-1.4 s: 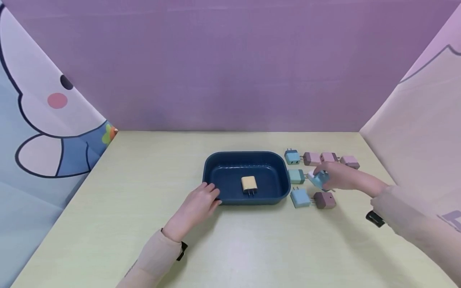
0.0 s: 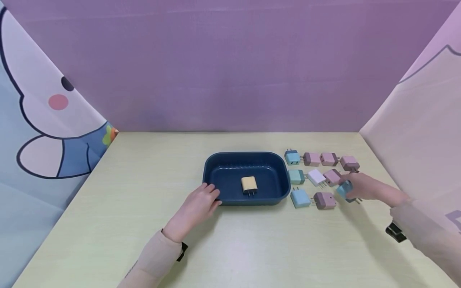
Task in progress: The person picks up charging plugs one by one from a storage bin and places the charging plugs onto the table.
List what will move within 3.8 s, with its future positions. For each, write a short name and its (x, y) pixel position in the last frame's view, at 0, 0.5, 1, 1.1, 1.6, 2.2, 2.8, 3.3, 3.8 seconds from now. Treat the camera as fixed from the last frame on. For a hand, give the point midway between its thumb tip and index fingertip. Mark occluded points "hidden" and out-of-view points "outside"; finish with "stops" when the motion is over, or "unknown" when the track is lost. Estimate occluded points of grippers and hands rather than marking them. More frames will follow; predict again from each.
right hand: (342, 191) (342, 195) (341, 196) (340, 196) (339, 197) (338, 197) (330, 186) (313, 179) (294, 173)

